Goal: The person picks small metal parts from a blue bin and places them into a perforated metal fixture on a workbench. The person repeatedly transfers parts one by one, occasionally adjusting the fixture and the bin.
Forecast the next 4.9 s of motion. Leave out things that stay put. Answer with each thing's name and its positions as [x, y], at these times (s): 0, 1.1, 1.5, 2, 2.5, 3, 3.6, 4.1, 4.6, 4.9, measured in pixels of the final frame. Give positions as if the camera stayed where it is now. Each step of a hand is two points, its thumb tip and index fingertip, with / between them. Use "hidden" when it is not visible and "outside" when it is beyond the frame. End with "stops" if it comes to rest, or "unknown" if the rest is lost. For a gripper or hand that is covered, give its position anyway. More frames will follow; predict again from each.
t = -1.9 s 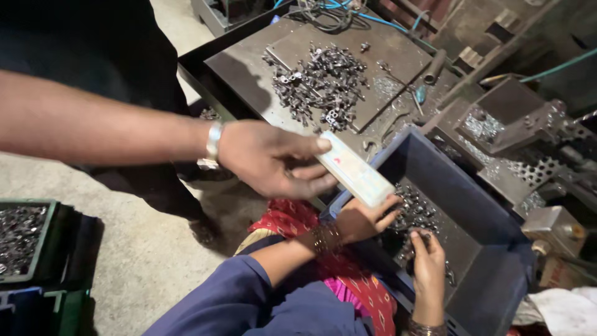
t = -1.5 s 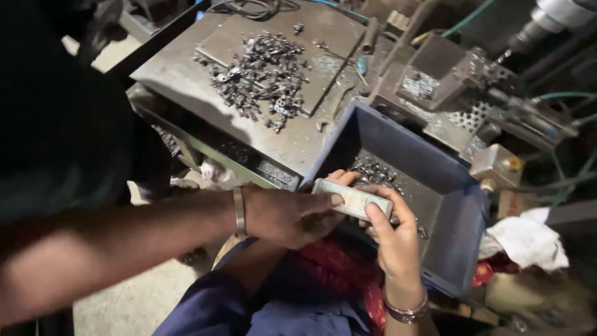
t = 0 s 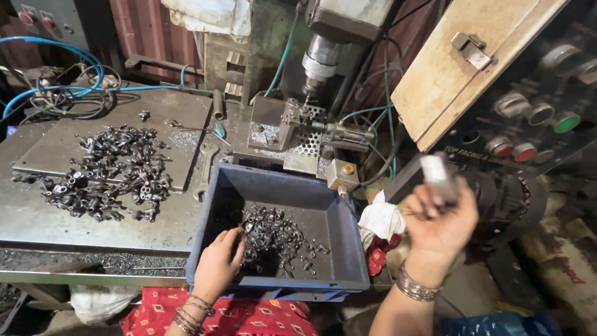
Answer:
small white rectangular box: [438, 179] [406, 131] [408, 104] [415, 93] [408, 152] [435, 182] [477, 229] [462, 136] [471, 141] [471, 141]
control panel door with buttons: [532, 103] [532, 103] [532, 103] [532, 103] [562, 111] [568, 132] hidden hidden hidden outside
metal toggle latch: [472, 51] [472, 51] [472, 51] [495, 56] [486, 60] stops
small metal eye-end part: [442, 207] [433, 149] [429, 127] [459, 113] [454, 157] [450, 196] [476, 157] [494, 129] outside [530, 297]
handful of small metal parts: [242, 233] [251, 236] [256, 238] [257, 241] [258, 242] [251, 246] [245, 252] [239, 249] [241, 256] [241, 255]
left hand: [244, 241]/[241, 230] [255, 245]/[251, 234] [260, 243]/[256, 232] [262, 245]/[258, 234] [262, 245]/[257, 235] [256, 250]/[251, 239] [249, 256]/[245, 245] [243, 254]/[238, 242] [243, 261]/[240, 250] [244, 260]/[240, 248]
right hand: [464, 180]/[448, 181] [428, 124]/[486, 87] [433, 93]/[456, 63] [445, 89]/[511, 70] [416, 134]/[456, 95] [455, 200]/[481, 136] [507, 219]/[511, 217] [487, 121]/[509, 113] outside [531, 255]/[551, 253]

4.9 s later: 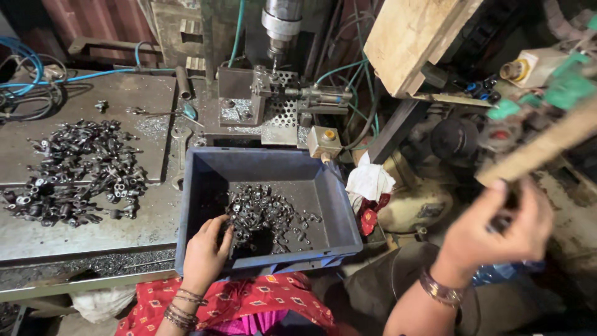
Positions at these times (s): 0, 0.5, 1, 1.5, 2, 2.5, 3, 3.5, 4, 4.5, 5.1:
control panel door with buttons: [555, 131] [513, 41] [514, 46] [593, 186] [577, 147] [561, 106] [544, 63] [531, 24] [550, 4] [427, 102] [427, 102]
small metal eye-end part: [500, 223] [421, 134] [423, 118] [555, 229] [441, 112] outside [502, 170] [458, 107] [441, 56] [327, 188] [295, 121]
right hand: [500, 183]/[519, 179] [423, 100]/[440, 85] [416, 104]/[449, 77] [547, 198]/[588, 188] [447, 107]/[470, 62] outside [472, 138]/[519, 121] [428, 92]/[476, 56] [433, 82]/outside [309, 193]/[323, 188] [297, 113]/[295, 108]

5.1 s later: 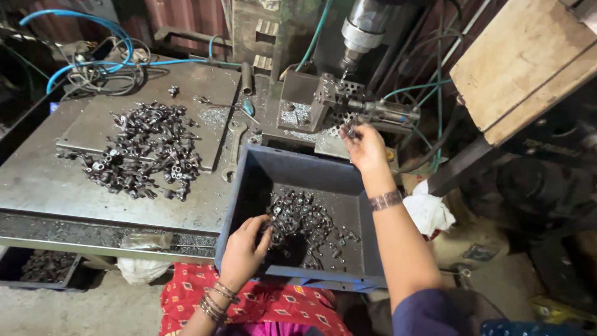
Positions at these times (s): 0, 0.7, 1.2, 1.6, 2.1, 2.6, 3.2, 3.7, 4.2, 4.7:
control panel door with buttons: [555, 131] [555, 131] [555, 131] [555, 131] [555, 131] [555, 131] [555, 131] [583, 120] outside outside
small metal eye-end part: [353, 132] [344, 119] [356, 109] [347, 107] [353, 106] [353, 106] hidden hidden hidden hidden
right hand: [355, 124]/[354, 119] [350, 113]/[348, 124] [348, 105]/[353, 101] [349, 102]/[344, 102] [391, 160]/[390, 138] [399, 175]/[393, 161] [422, 187]/[469, 186] [526, 132]/[535, 129] [558, 114]/outside [550, 101]/outside

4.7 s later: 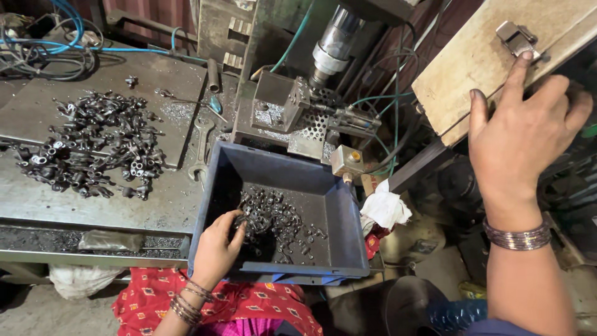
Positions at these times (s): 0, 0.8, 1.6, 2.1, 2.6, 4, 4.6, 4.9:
control panel door with buttons: [560, 103] [446, 180] stops
handful of small metal parts: [241, 220] [240, 219] [250, 240] [247, 242] [243, 241] [227, 241] [225, 246] [230, 243]
small metal eye-end part: hidden hidden [265, 244] [259, 235] [312, 160] [314, 119] stops
left hand: [244, 225]/[239, 213] [247, 228]/[238, 208] [255, 248]/[251, 230] [254, 253]/[246, 236] [247, 250]/[240, 231] [232, 249]/[223, 234] [231, 253]/[223, 237] [235, 254]/[226, 239]
right hand: [483, 115]/[525, 80] [309, 209]/[313, 188] [267, 239]/[264, 234] [264, 238]/[259, 232] [318, 149]/[314, 149] [307, 114]/[312, 114] [311, 126]/[318, 119] [351, 179]/[346, 167]

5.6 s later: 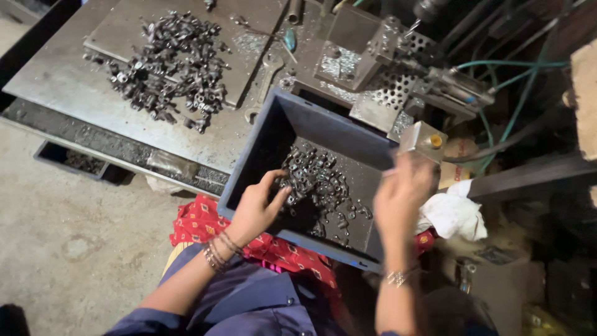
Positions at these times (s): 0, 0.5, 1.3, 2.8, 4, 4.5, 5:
handful of small metal parts: [283, 184] [302, 202] hidden hidden hidden hidden hidden
small metal eye-end part: hidden [318, 208] [331, 212] [331, 208] [332, 208] [363, 163] [392, 79]
handful of small metal parts: hidden hidden hidden [169, 148] hidden [213, 147] [275, 183]
left hand: [288, 191]/[283, 175] [309, 205]/[305, 184] [183, 130]/[175, 123] [185, 144]/[161, 132] [188, 166]/[188, 168] [212, 154]/[208, 147] [274, 190]/[270, 176]
right hand: [396, 176]/[395, 152] [318, 212]/[319, 205] [338, 204]/[327, 202] [333, 204]/[326, 199] [333, 207]/[330, 201] [383, 157]/[370, 155] [402, 55]/[395, 69]

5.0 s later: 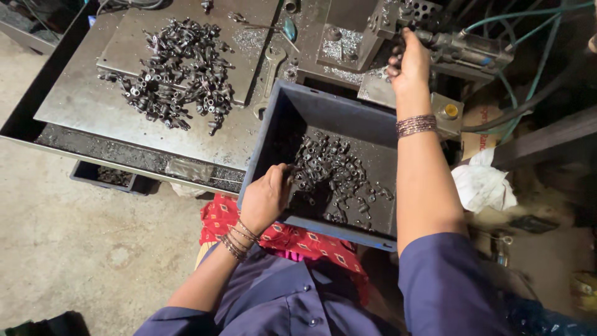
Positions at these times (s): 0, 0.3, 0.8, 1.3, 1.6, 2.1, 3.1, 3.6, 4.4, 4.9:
small metal eye-end part: [399, 51] [403, 58] [380, 114] [388, 99] [404, 77] [410, 45] [420, 37] stops
handful of small metal parts: [290, 174] [289, 174] [291, 174] [289, 174] [289, 173] [289, 173] [290, 176] [297, 178] [299, 186] [298, 187]
left hand: [291, 180]/[285, 166] [290, 180]/[284, 168] [291, 180]/[285, 168] [291, 181]/[285, 169] [290, 181]/[285, 169] [290, 180]/[284, 169] [290, 181]/[286, 171] [297, 187]/[295, 175] [300, 195]/[299, 180] [300, 196]/[293, 184]
right hand: [408, 24]/[402, 40] [416, 43]/[406, 62] [390, 116]/[383, 112] [396, 97]/[388, 99] [417, 65]/[409, 73] [416, 44]/[421, 42] [458, 130]/[452, 115] [341, 176]/[344, 162] [332, 177]/[327, 174] [321, 181]/[317, 170]

